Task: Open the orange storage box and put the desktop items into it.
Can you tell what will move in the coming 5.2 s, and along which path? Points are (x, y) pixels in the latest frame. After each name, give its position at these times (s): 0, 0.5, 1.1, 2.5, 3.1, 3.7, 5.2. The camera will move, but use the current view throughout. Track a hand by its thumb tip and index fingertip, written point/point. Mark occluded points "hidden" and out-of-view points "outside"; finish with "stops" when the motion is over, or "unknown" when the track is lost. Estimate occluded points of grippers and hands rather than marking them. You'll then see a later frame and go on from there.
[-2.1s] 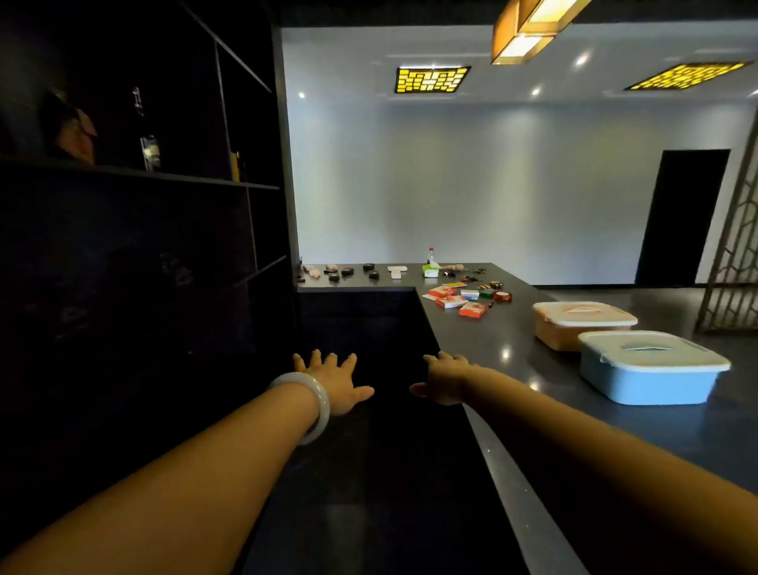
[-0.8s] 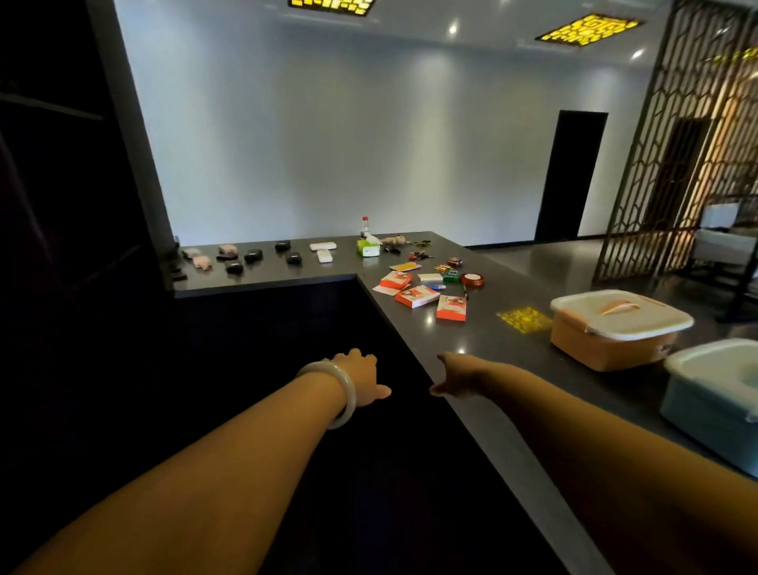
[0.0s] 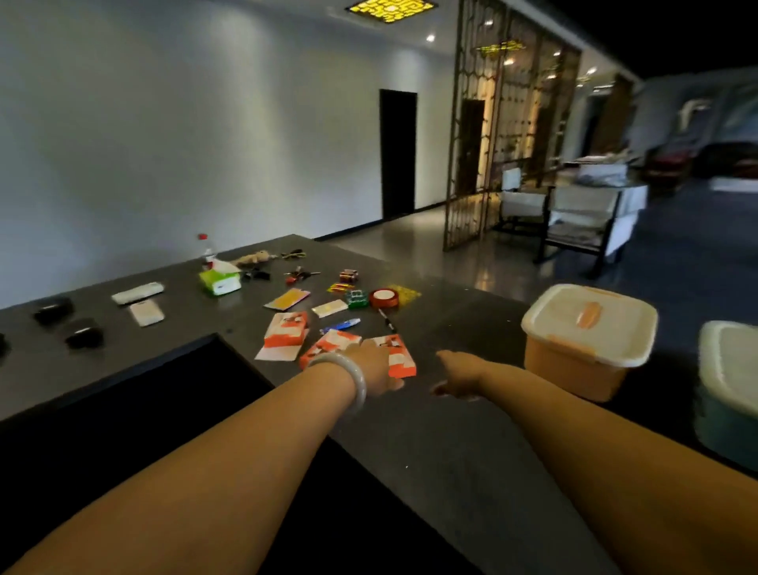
orange storage box: (580, 362) (580, 362) (580, 362) (495, 407) (439, 431) (423, 419) (443, 427)
cream lid with orange handle: (589, 321) (589, 321) (589, 321) (511, 362) (462, 389) (442, 382) (465, 410)
left hand: (402, 379)/(386, 353) (476, 339)/(470, 316) (549, 308)/(544, 296) (472, 331)/(465, 316) (423, 350)/(424, 332) (424, 386)/(440, 368) (452, 368)/(463, 342)
right hand: (430, 391)/(438, 353) (499, 345)/(516, 321) (603, 313)/(630, 303) (564, 369)/(579, 364) (517, 400)/(533, 399) (403, 432)/(407, 417) (492, 343)/(501, 340)

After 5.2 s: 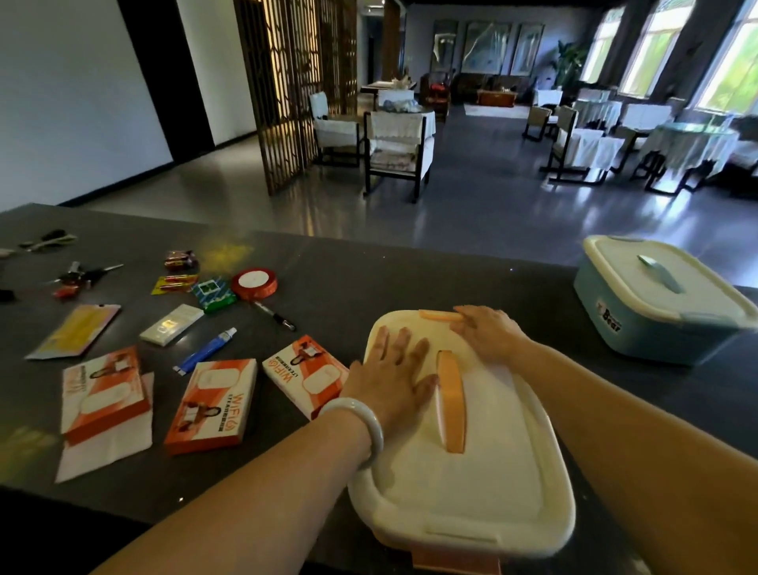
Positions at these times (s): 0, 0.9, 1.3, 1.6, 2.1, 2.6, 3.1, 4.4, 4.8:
orange storage box: (456, 468) (455, 471) (455, 458) (455, 458) (455, 458) (455, 458) (455, 458) (455, 458) (453, 436)
cream lid with orange handle: (454, 421) (454, 424) (452, 414) (453, 411) (457, 399) (619, 393) (626, 459) (643, 450) (643, 450)
left hand: (434, 380)/(427, 337) (436, 379)/(427, 338) (436, 377)/(429, 338) (401, 387)/(379, 341) (412, 370)/(385, 326) (618, 356)/(570, 309) (624, 444)/(580, 395) (470, 399)/(461, 371) (369, 414)/(363, 378)
right hand: (453, 323)/(453, 313) (463, 322)/(480, 298) (524, 407)/(531, 395) (529, 398)/(527, 400) (538, 402)/(535, 397) (744, 403)/(727, 389) (745, 466)/(740, 441) (529, 397)/(530, 361) (515, 427)/(537, 381)

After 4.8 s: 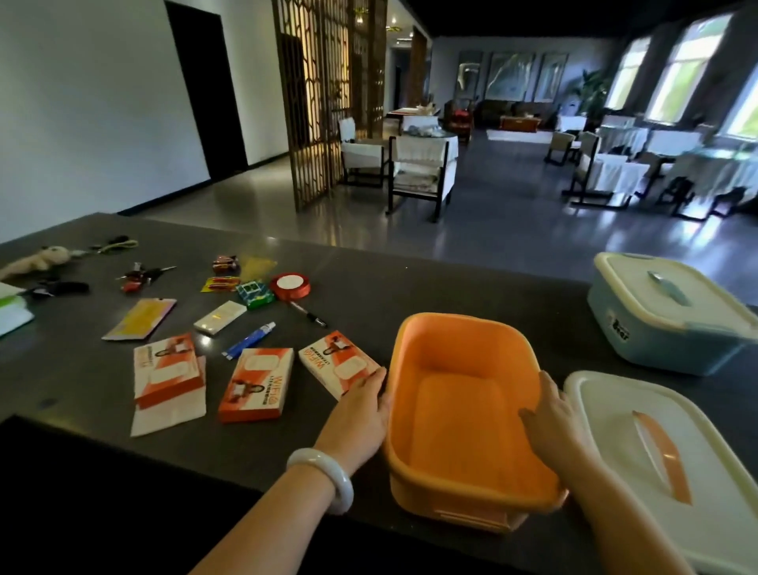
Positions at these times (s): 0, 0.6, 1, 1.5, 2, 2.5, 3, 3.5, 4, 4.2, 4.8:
orange storage box: (468, 415) (459, 402) stops
orange and white WiFi package: (167, 369) (167, 369) (167, 369) (167, 369) (185, 371) (185, 371) (221, 327) (357, 295) (409, 313) stops
orange and white WiFi package: (257, 383) (257, 383) (257, 383) (257, 383) (250, 375) (251, 372) (279, 313) (458, 315) (433, 351) (435, 361) (436, 365)
left hand: (396, 388)/(391, 360) (378, 371)/(377, 348) (306, 377)/(305, 360) (185, 368)/(186, 350) (180, 386)/(190, 353) (216, 380)/(179, 345) (236, 349)/(217, 303) (373, 325)/(355, 270) (416, 339)/(406, 296) stops
right hand: (523, 408)/(544, 371) (497, 386)/(519, 355) (407, 336)/(424, 326) (234, 376)/(270, 349) (219, 395)/(270, 346) (220, 396)/(291, 357) (268, 344)/(325, 294) (449, 350)/(502, 295) (454, 379)/(442, 329) (456, 386)/(442, 343) (451, 395)/(441, 346)

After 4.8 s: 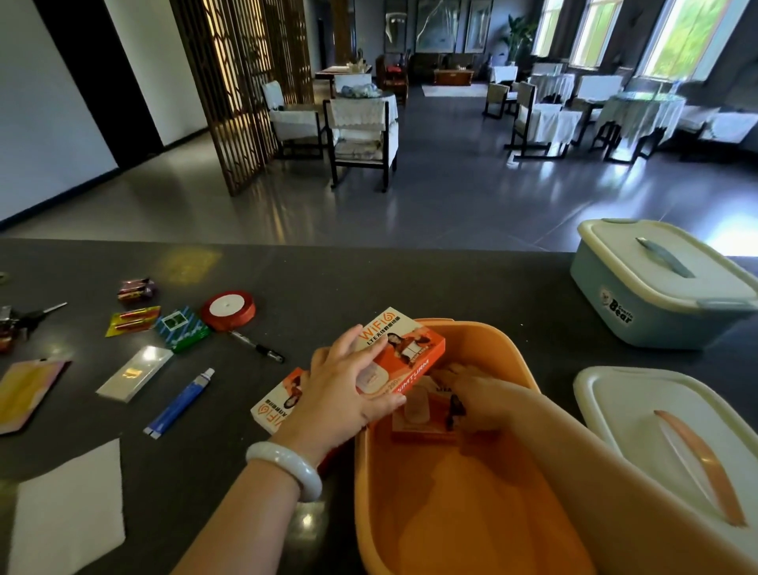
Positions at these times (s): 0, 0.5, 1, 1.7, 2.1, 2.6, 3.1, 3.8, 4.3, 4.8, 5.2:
orange and white WiFi package: (391, 357) (390, 357) (459, 367) (446, 392) (447, 397) (448, 398) (447, 397) (423, 399) stops
orange and white WiFi package: (435, 409) (454, 433) stops
orange and white WiFi package: (289, 407) (289, 407) (289, 407) (289, 407) (289, 407) (289, 407) (289, 407) (289, 407) (300, 420) (270, 442) (218, 471)
left hand: (406, 396)/(384, 332) (406, 396)/(370, 322) (452, 418)/(427, 326) (433, 408)/(434, 352) (439, 415)/(435, 358) (434, 416)/(435, 358) (427, 402)/(439, 362) (389, 359)/(390, 325) (244, 451)/(236, 417) (243, 442)/(244, 417) (214, 441)/(225, 409)
right hand: (454, 435)/(431, 369) (462, 393)/(447, 339) (496, 368)/(503, 326) (503, 353)/(504, 325) (503, 352)/(504, 323) (503, 352)/(503, 323) (504, 351)/(503, 323) (475, 338)/(490, 300) (299, 412)/(312, 377) (286, 454)/(294, 440) (240, 469)/(234, 447)

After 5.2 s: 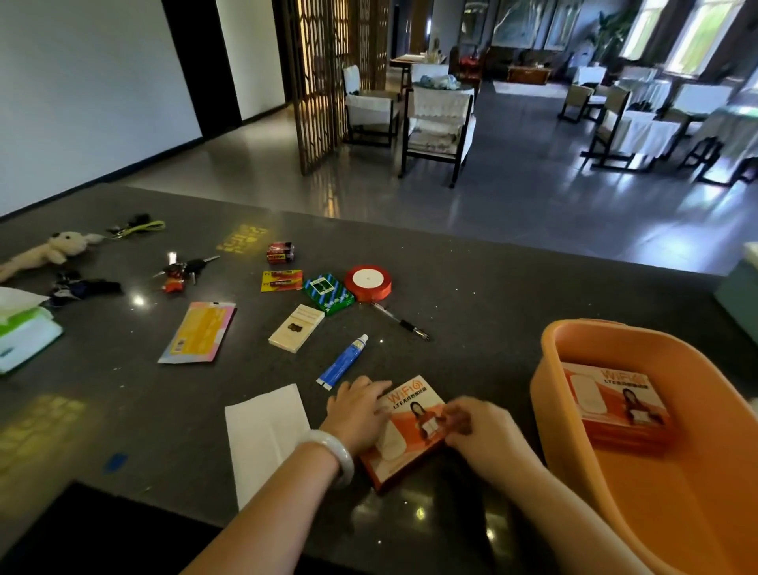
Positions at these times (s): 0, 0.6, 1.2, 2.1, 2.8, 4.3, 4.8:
orange and white WiFi package: (403, 429) (401, 434) (401, 442) (666, 382) (645, 389) (741, 415) (741, 415)
white paper tissue: (268, 441) (281, 447) (289, 455) (498, 322) (580, 330) (629, 357) (642, 374)
left hand: (391, 402)/(393, 375) (283, 406)/(279, 383) (276, 431)/(262, 403) (471, 337)/(455, 311) (554, 341)/(529, 319) (603, 356)/(584, 322) (623, 371)/(622, 333)
right hand: (435, 431)/(431, 410) (410, 473)/(378, 385) (406, 488)/(390, 390) (631, 422)/(650, 337) (615, 404)/(601, 350) (646, 390)/(626, 352) (639, 403)/(620, 382)

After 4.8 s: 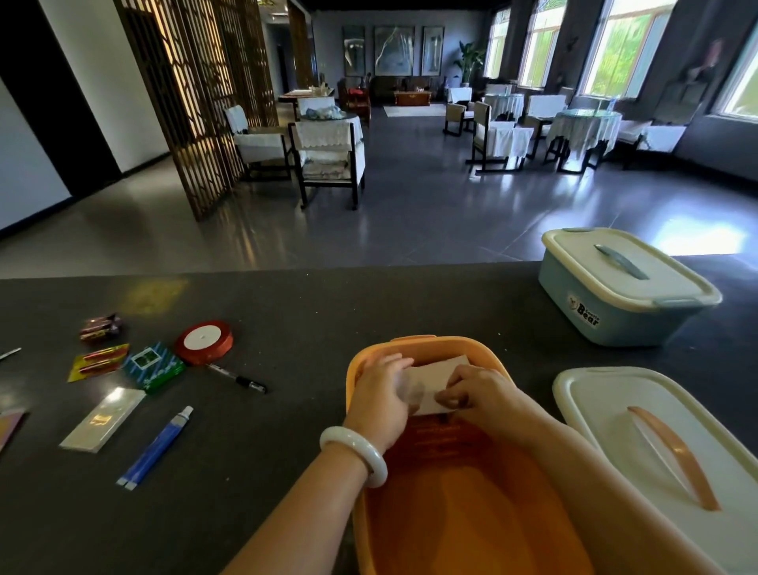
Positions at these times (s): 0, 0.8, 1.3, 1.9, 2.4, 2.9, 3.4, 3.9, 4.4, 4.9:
white paper tissue: (435, 385) (427, 397) (427, 396) (416, 404) stops
slim cream carton: (103, 418) (103, 418) (103, 418) (103, 418) (103, 418) (103, 418) (82, 397) (86, 401) (103, 394) (274, 371)
green and blue striped carton: (154, 366) (154, 366) (154, 366) (154, 366) (154, 366) (154, 366) (145, 362) (157, 378) (171, 356) (351, 347)
left hand: (413, 389)/(412, 349) (415, 402)/(427, 379) (416, 400)/(426, 375) (357, 377)/(356, 358) (166, 454)/(172, 436) (99, 436)/(85, 406) (96, 403)/(61, 376) (103, 405)/(67, 383) (115, 403)/(91, 373) (293, 389)/(266, 342)
right hand: (444, 412)/(428, 395) (436, 410)/(429, 377) (435, 410)/(429, 377) (373, 364)/(360, 346) (206, 417)/(196, 395) (145, 410)/(147, 391) (129, 381)/(134, 331) (154, 395)/(133, 347) (149, 388)/(148, 315) (333, 386)/(332, 299)

